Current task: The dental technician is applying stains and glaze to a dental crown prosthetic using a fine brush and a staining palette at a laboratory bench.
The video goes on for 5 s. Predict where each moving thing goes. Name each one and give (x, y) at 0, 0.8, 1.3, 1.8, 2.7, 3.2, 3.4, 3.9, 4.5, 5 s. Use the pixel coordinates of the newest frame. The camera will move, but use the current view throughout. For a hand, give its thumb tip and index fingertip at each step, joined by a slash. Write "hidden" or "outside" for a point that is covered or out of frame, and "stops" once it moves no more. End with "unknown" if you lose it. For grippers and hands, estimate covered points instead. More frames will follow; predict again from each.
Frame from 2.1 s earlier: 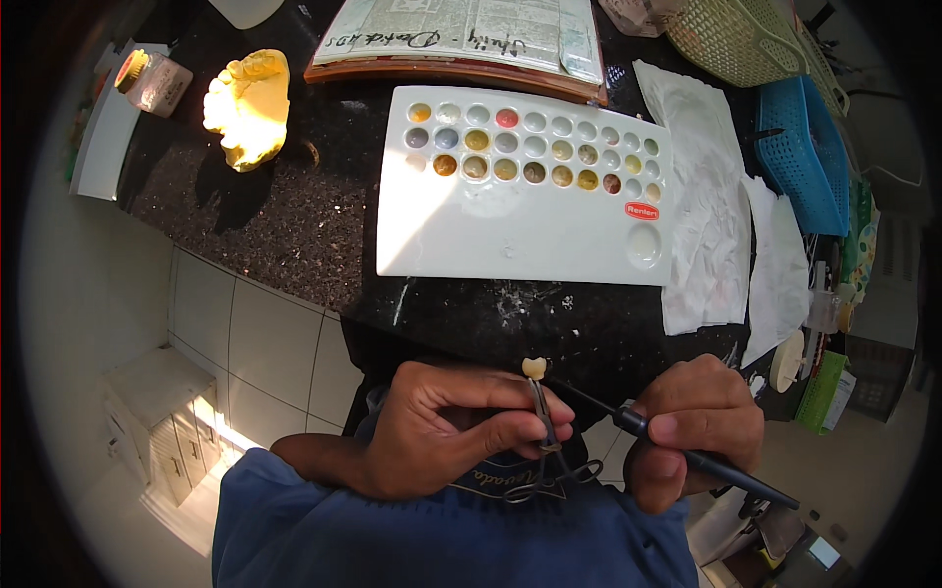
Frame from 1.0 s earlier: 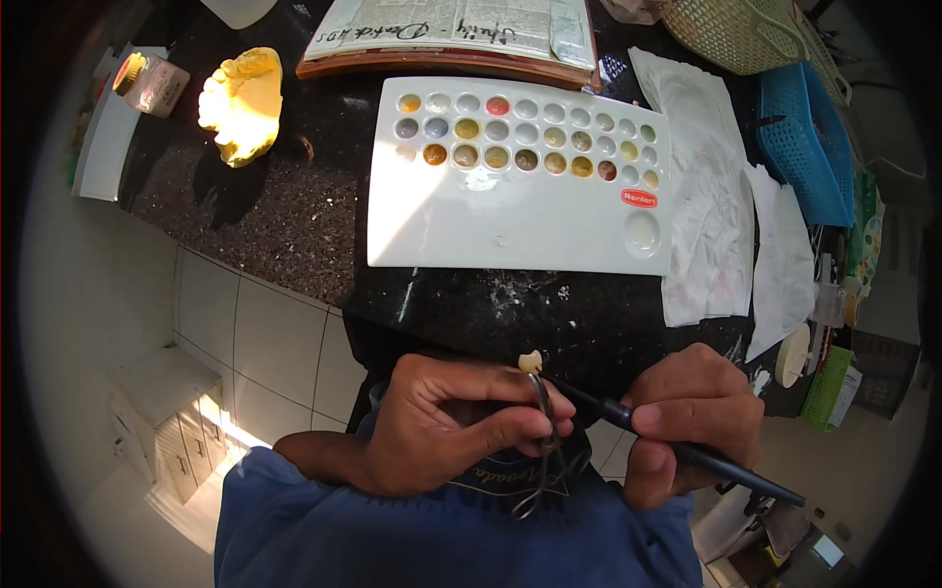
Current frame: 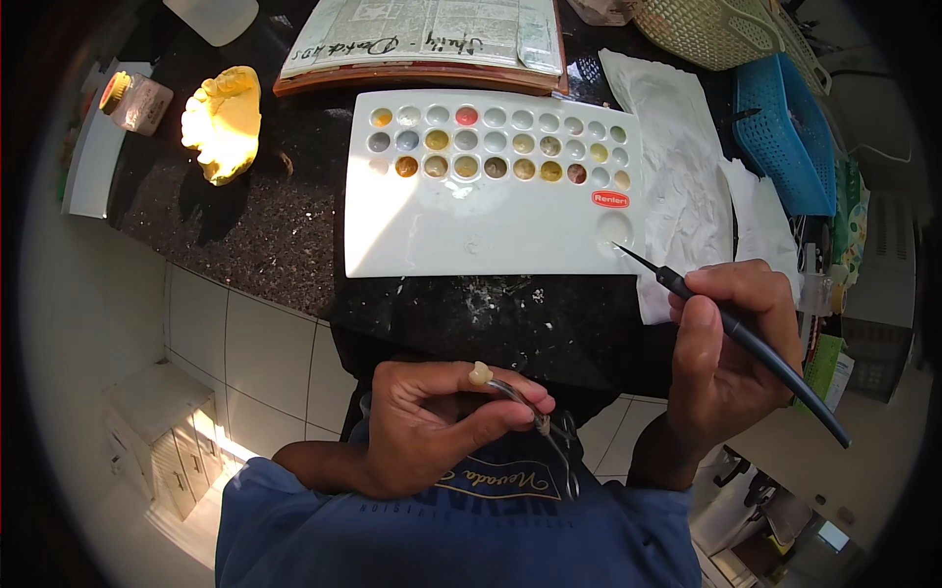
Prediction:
black fine-tipped brush: (736, 332) (637, 445) (637, 446) (639, 440) (644, 434) (651, 430) (646, 427) (644, 435) (675, 422) (648, 425)
metal forceps with dental crown: (540, 420) (540, 425) (540, 425) (539, 425) (534, 421) (522, 433) (518, 434) (502, 448) (518, 440) (526, 444)
left hand: (522, 411)/(529, 393) (521, 413)/(531, 392) (520, 416)/(535, 390) (518, 417)/(533, 391) (513, 416)/(530, 393) (503, 397)/(526, 397) (496, 394)/(523, 399) (470, 398)/(512, 409) (500, 407)/(522, 407) (521, 414)/(529, 408)
right hand: (692, 301)/(700, 280) (574, 430)/(600, 414) (572, 431)/(593, 413) (574, 426)/(597, 405) (577, 417)/(602, 395) (590, 410)/(620, 389) (585, 407)/(612, 384) (578, 418)/(611, 394) (630, 422)/(673, 387) (583, 412)/(616, 386)

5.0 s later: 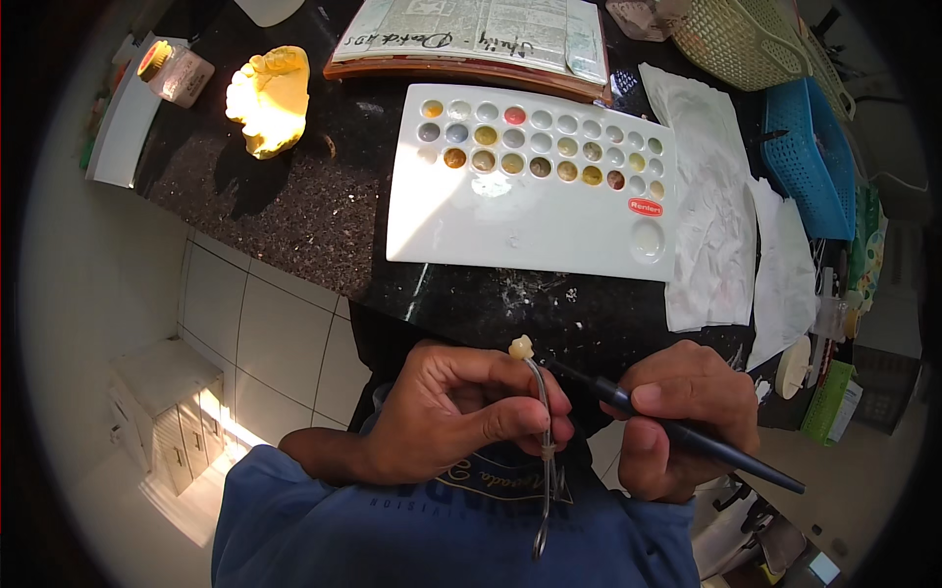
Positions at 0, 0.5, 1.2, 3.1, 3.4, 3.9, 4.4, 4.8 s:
black fine-tipped brush: (670, 428) (695, 419) (685, 427) (690, 414) (743, 353) (759, 402) (561, 489) (559, 484)
metal forceps with dental crown: (548, 441) (537, 458) (530, 455) (540, 439) (555, 427) (551, 402) (553, 394) (545, 397)
left hand: (547, 410)/(552, 406) (537, 418)/(545, 415) (516, 392)/(546, 410) (519, 391)/(547, 396) (530, 417)/(539, 390) (523, 398)/(530, 374) (515, 394)/(524, 367) unknown
right hand: (607, 412)/(643, 387) (660, 428)/(698, 388) (645, 423)/(682, 397) (651, 407)/(685, 382) (695, 317)/(717, 291) (720, 399)/(763, 364) (518, 485)/(560, 476) (513, 475)/(547, 459)

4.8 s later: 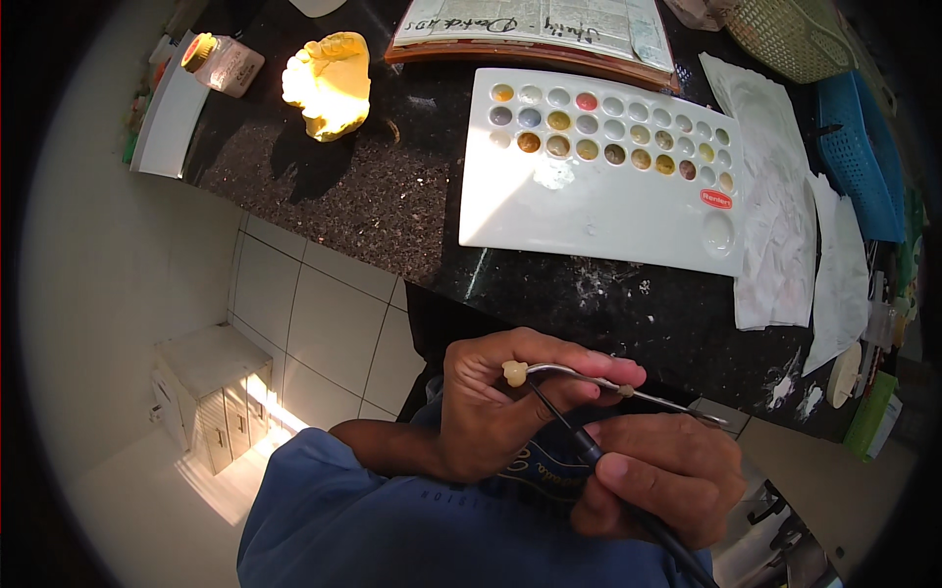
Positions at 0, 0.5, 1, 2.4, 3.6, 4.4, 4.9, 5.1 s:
black fine-tipped brush: (620, 482) (728, 522) (700, 438) (862, 338) (795, 424) (724, 446) (718, 445) (726, 440)
metal forceps with dental crown: (611, 392) (601, 396) (598, 403) (580, 400) (561, 393) (553, 393) stops
right hand: (573, 472)/(612, 456) (690, 521)/(662, 545) (640, 432)/(667, 406) (852, 329)/(855, 289) (756, 428)/(801, 389) (660, 436)/(708, 424) (666, 442)/(706, 415) (665, 432)/(717, 416)

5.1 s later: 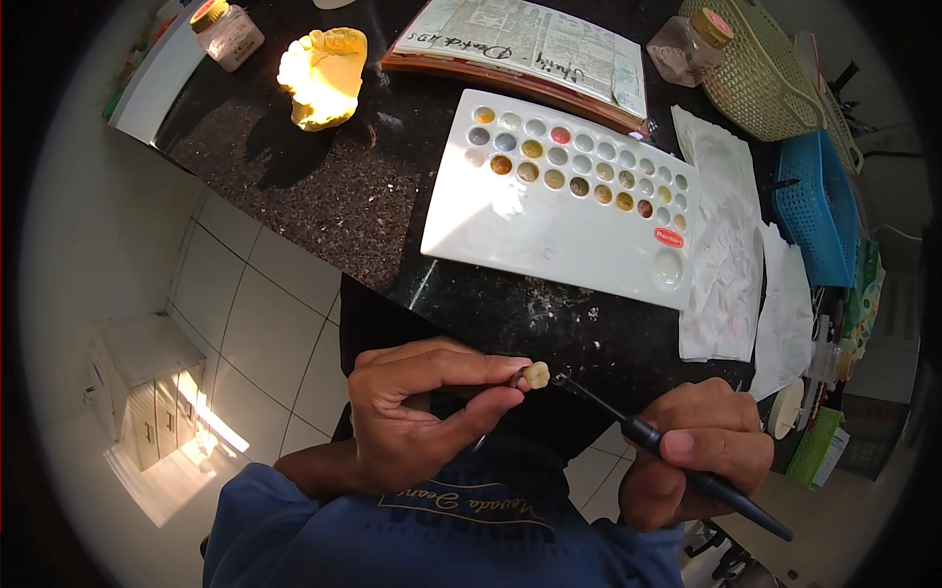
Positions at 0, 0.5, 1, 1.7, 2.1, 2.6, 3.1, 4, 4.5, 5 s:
black fine-tipped brush: (676, 457) (760, 438) (749, 390) (725, 391) (705, 400) (716, 370) (740, 448) (667, 461) (656, 468) (659, 473)
right hand: (612, 452)/(667, 434) (711, 422)/(756, 406) (707, 361)/(728, 339) (681, 351)/(690, 329) (676, 357)/(684, 340) (697, 362)/(710, 348) (725, 469)/(733, 421) (593, 435)/(627, 419) (582, 443)/(621, 423) (576, 450)/(615, 424)

